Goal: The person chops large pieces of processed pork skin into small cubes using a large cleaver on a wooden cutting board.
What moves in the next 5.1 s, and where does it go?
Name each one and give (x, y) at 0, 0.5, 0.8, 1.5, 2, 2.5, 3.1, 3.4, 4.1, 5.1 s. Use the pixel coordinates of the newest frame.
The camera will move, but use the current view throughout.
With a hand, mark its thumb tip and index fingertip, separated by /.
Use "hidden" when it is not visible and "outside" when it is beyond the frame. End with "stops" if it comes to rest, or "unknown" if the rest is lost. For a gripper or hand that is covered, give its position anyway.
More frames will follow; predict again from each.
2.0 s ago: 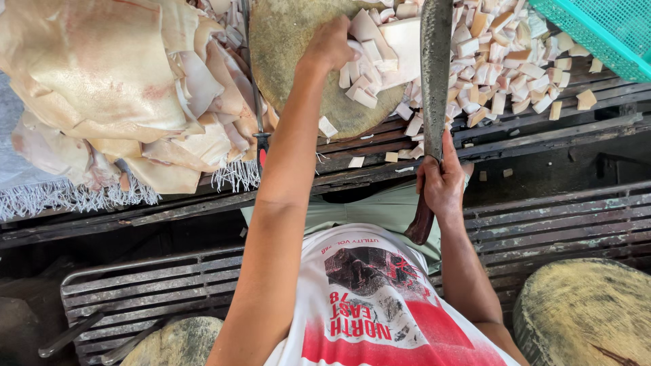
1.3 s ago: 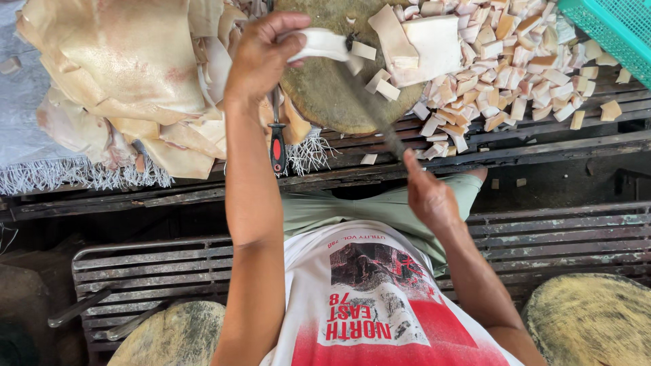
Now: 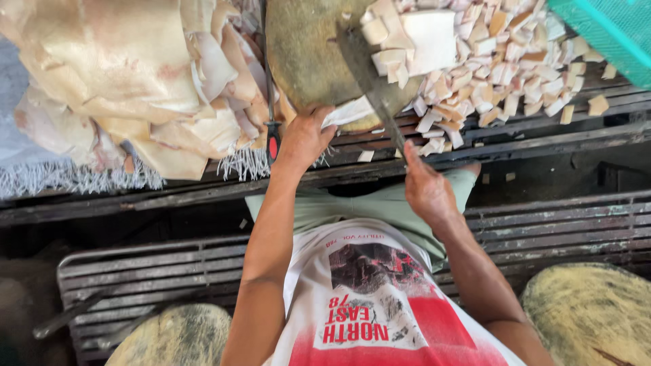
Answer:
large steel cleaver: (374, 97) (494, 85) (386, 93) (388, 83) (363, 102) (372, 115) (455, 80) (388, 88) (441, 84) (372, 102)
pinkish pork skin strip: (393, 27) (393, 27) (393, 27) (393, 27) (393, 27) (393, 27) (393, 27) (393, 27) (393, 27) (289, 17)
left hand: (333, 127)/(331, 106) (337, 122)/(333, 103) (333, 124)/(330, 105) (340, 122)/(337, 105) (344, 120)/(342, 105) (348, 124)/(342, 109) (351, 127)/(341, 108) (349, 125)/(345, 109) (350, 23)/outside (296, 22)/(297, 5)
right hand: (411, 174)/(411, 141) (468, 163)/(503, 144) (422, 175)/(425, 147) (419, 164)/(426, 132) (405, 174)/(401, 143) (406, 167)/(404, 140) (437, 165)/(446, 148) (424, 174)/(429, 145) (439, 154)/(455, 122) (413, 170)/(411, 142)

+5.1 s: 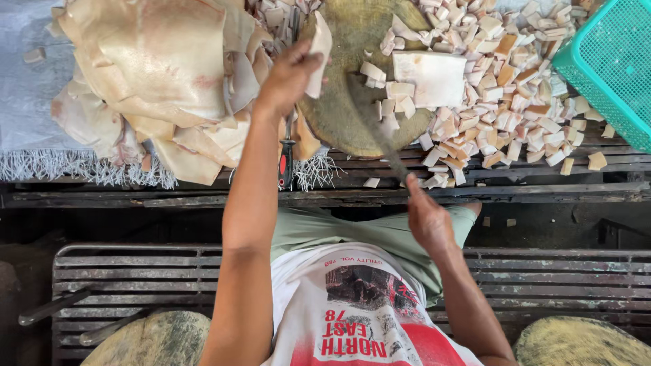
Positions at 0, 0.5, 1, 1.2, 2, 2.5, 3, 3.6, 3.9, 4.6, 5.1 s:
large steel cleaver: (380, 134) (405, 122) (425, 115) (398, 114) (440, 103) (403, 107) (387, 112) (395, 125) (476, 119) (500, 94) (380, 125)
pinkish pork skin strip: (318, 53) (376, 134) (378, 134) (374, 132) (370, 137) (365, 138) (364, 136) hidden hidden hidden hidden
square white pork skin slab: (430, 79) (430, 79) (430, 79) (430, 79) (430, 79) (430, 79) (430, 79) (430, 79) (430, 79) (483, 18) (386, 27)
left hand: (322, 57)/(324, 44) (360, 156)/(371, 129) (351, 156)/(356, 138) (349, 157)/(355, 140) (354, 150)/(358, 140) (351, 154)/(358, 140) (349, 153)/(357, 144) (357, 153)/(360, 145) (391, 65)/(409, 35) (417, 42)/(420, 31) (329, 23)/(328, 18)
right hand: (413, 202)/(413, 175) (419, 190)/(428, 160) (435, 189)/(446, 166) (427, 194)/(428, 162) (446, 190)/(462, 156) (427, 188)/(434, 156) (420, 193)/(420, 161) (421, 198)/(428, 166) (460, 181)/(483, 151) (482, 149)/(501, 127) (427, 184)/(419, 159)

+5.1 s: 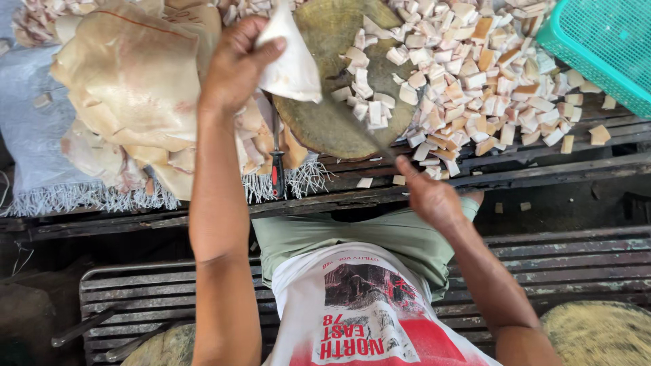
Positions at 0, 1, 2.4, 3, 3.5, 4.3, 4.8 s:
large steel cleaver: (361, 127) (369, 112) (424, 109) (413, 104) (408, 117) (450, 108) (361, 125)
square white pork skin slab: (288, 61) (345, 133) (347, 132) (343, 132) (335, 135) (337, 129) (333, 134)
left hand: (284, 39)/(284, 34) (328, 128)/(320, 115) (324, 121)/(322, 109) (324, 119)/(321, 108) (320, 122)/(316, 112) (317, 119)/(316, 108) (327, 120)/(322, 105)
right hand: (415, 182)/(403, 157) (402, 187)/(401, 155) (422, 187)/(425, 173) (426, 193)/(442, 169) (423, 194)/(432, 164) (429, 188)/(457, 168) (391, 188)/(392, 157)

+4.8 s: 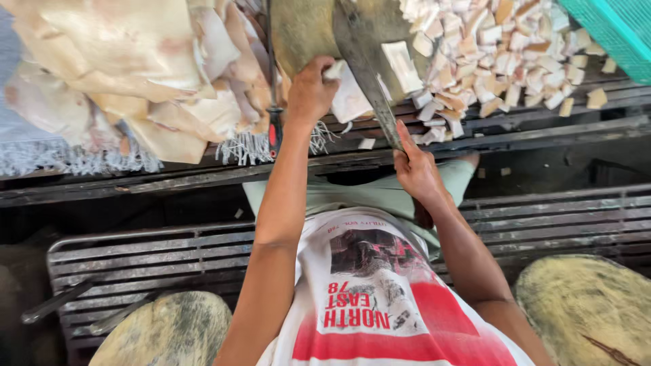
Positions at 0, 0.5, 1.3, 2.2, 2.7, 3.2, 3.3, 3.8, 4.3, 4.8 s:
large steel cleaver: (372, 86) (504, 75) (353, 80) (352, 84) (369, 65) (401, 72) (411, 73) (395, 82) (441, 62) (469, 63)
square white pork skin slab: (348, 94) (352, 89) (347, 95) (349, 102) (342, 105) (373, 86) (368, 91) (369, 92) (366, 92) (372, 89)
short pork skin strip: hidden hidden hidden (360, 79) (360, 79) (380, 51) (388, 45) (391, 54) stops
left hand: (335, 79)/(330, 62) (335, 76)/(330, 64) (326, 75)/(315, 65) (341, 84)/(334, 71) (323, 90)/(319, 81) (354, 89)/(354, 80) (362, 106)/(352, 84) (353, 118)/(347, 103) (355, 111)/(350, 100) (365, 104)/(363, 92)
right hand: (400, 155)/(403, 122) (461, 157)/(504, 143) (394, 164)/(393, 132) (392, 155)/(390, 119) (401, 145)/(403, 111) (423, 150)/(430, 118) (424, 150)/(433, 118) (417, 156)/(424, 123) (426, 150)/(444, 122) (446, 147)/(471, 121)

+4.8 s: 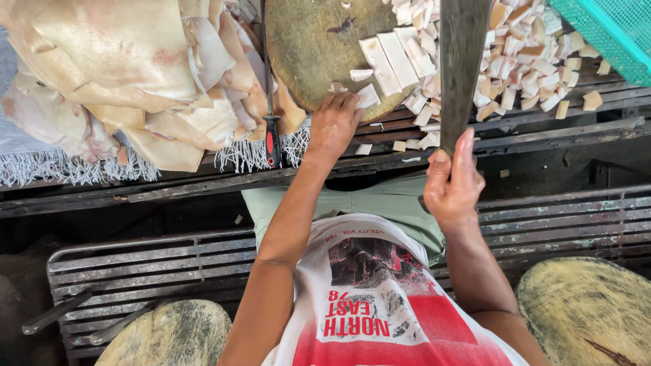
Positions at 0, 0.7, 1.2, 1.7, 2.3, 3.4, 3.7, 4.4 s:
large steel cleaver: (460, 71) (426, 75) (469, 77) (450, 76) (443, 74) (388, 66) (407, 66) (462, 70)
short pork skin strip: (380, 66) (380, 66) (380, 66) (380, 66) (370, 20) (359, 97) (361, 95) (356, 98)
left hand: (359, 112)/(356, 100) (350, 118)/(344, 101) (355, 118)/(345, 104) (362, 56)/(361, 48) (361, 11)/(352, 2) (344, 122)/(341, 100) (346, 117)/(344, 99) (353, 114)/(346, 97)
right hand: (441, 154)/(464, 129) (421, 156)/(428, 127) (438, 161)/(461, 140) (447, 148)/(465, 113) (442, 156)/(459, 124) (418, 151)/(426, 149) (427, 157)/(432, 121) (445, 158)/(470, 134)

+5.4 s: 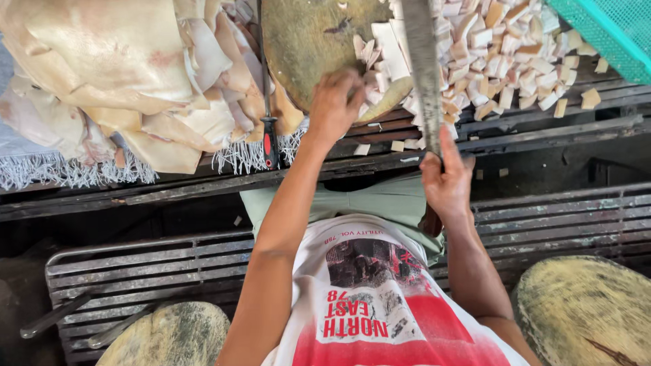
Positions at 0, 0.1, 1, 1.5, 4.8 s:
large steel cleaver: (426, 76) (451, 85) (346, 122) (411, 93) (308, 116)
short pork skin strip: (391, 51) (391, 51) (315, 26) (352, 103) hidden
left hand: (364, 93)/(360, 87) (375, 51)/(371, 26) (302, 14)/(298, 14) (345, 123)/(345, 98) outside/(267, 7)
right hand: (430, 156)/(444, 125) (443, 156)/(463, 126) (393, 190)/(390, 161) (424, 156)/(433, 127) (377, 177)/(361, 151)

